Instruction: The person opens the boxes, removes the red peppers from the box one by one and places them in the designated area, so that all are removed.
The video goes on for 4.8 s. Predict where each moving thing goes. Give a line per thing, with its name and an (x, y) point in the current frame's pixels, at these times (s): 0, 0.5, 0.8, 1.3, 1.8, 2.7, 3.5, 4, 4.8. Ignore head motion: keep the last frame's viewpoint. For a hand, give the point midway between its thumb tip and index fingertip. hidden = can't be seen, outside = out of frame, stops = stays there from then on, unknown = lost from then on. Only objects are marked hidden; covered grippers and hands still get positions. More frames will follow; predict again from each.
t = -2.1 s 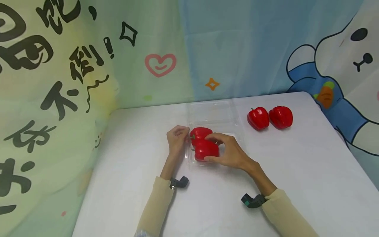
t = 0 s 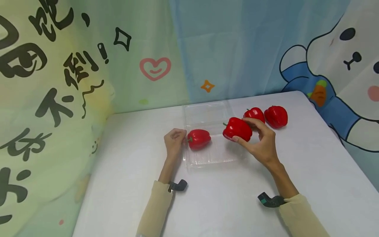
red bell pepper: (238, 130) (252, 129) (259, 131) (264, 132) (266, 136) (266, 140) stops
right hand: (243, 128) (257, 126) (265, 128) (270, 130) (271, 133) (271, 138) (270, 138) (273, 131) (239, 127)

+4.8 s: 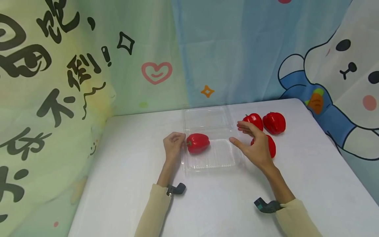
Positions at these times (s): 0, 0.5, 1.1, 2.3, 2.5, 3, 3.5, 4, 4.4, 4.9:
red bell pepper: (198, 143) (198, 143) (198, 143) (197, 144) (198, 145) (201, 143) (206, 140) (215, 136) (222, 133) (235, 130)
right hand: (238, 131) (216, 138) (205, 139) (200, 142) (200, 144) (203, 143) (206, 139) (215, 135) (223, 132) (237, 129)

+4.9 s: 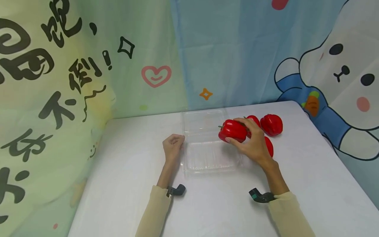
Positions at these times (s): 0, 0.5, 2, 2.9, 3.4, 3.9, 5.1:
red bell pepper: (233, 131) (247, 131) (287, 135) (287, 145) (286, 146) stops
right hand: (235, 130) (248, 130) (290, 130) (292, 141) (291, 142) (290, 142) (289, 138)

